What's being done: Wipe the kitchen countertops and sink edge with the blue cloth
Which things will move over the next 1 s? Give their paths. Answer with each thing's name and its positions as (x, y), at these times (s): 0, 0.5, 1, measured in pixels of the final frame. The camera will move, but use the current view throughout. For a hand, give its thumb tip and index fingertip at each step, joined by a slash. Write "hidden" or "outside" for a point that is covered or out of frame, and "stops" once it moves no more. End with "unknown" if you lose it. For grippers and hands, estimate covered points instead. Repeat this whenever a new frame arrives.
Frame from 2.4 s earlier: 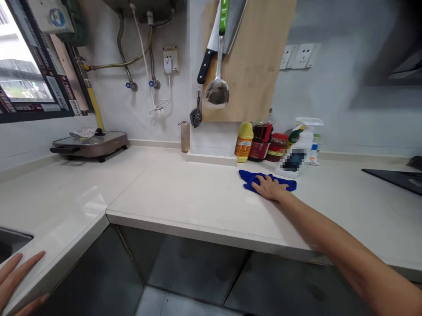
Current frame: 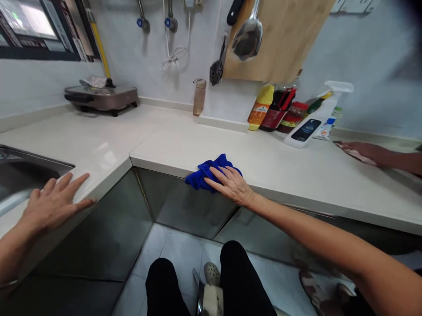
blue cleaning cloth: (211, 173) (239, 207) (246, 232)
right hand: (219, 189)/(204, 181) (246, 217)/(236, 215) (248, 238)/(233, 226)

